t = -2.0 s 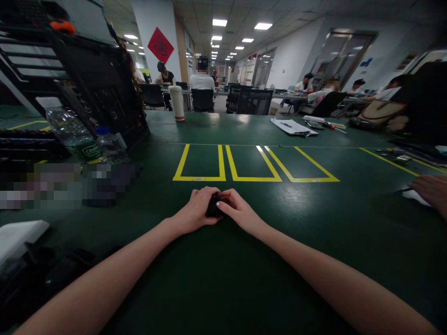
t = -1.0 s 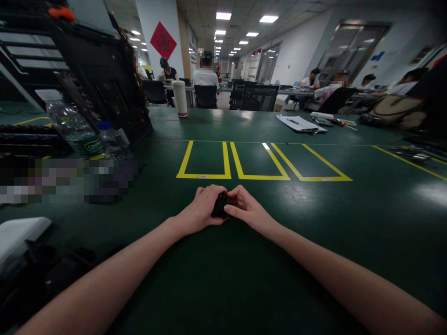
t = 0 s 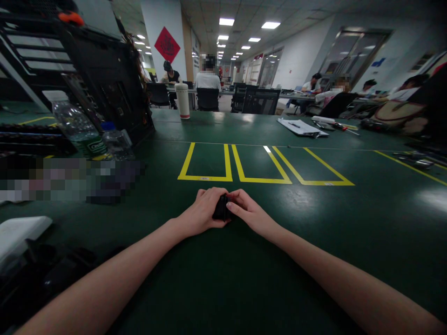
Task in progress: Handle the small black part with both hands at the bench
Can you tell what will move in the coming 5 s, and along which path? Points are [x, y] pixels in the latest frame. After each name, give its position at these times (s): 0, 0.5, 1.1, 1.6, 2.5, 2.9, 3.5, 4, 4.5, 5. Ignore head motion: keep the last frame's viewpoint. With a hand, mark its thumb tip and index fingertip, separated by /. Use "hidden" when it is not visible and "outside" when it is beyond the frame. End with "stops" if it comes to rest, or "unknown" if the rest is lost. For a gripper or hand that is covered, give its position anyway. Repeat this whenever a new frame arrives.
left hand: [227, 221]/[232, 195] [226, 220]/[230, 198] [226, 220]/[230, 196] [225, 221]/[230, 195] [225, 222]/[229, 197] [226, 222]/[229, 197] [226, 223]/[229, 196] [230, 222]/[229, 186] [152, 175]/[132, 160] [213, 234]/[219, 184]
right hand: [229, 204]/[226, 200] [228, 210]/[229, 203] [228, 212]/[228, 203] [229, 215]/[227, 199] [229, 216]/[228, 203] [229, 209]/[228, 200] [229, 205]/[228, 201] [228, 213]/[228, 199] stops

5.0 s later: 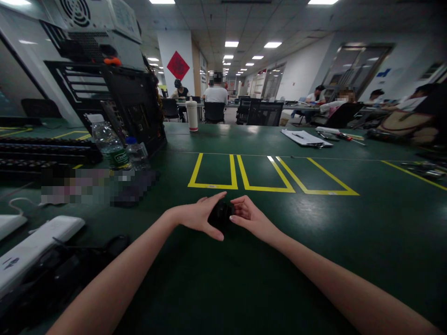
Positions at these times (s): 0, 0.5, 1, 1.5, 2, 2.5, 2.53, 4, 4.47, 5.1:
small black plastic part: [222, 213] [226, 211] [232, 212] [234, 213] [232, 214] [234, 216] [234, 216] [227, 216] stops
left hand: [220, 234]/[226, 191] [233, 230]/[236, 195] [240, 234]/[234, 187] [239, 228]/[241, 190] [234, 227]/[241, 194] [234, 230]/[246, 201] [234, 230]/[245, 200] [233, 232]/[234, 208] stops
right hand: [232, 219]/[232, 205] [233, 219]/[233, 207] [236, 221]/[233, 200] [231, 226]/[237, 192] [236, 215]/[235, 196] [235, 222]/[230, 203] [235, 222]/[230, 202] [234, 220]/[234, 210] stops

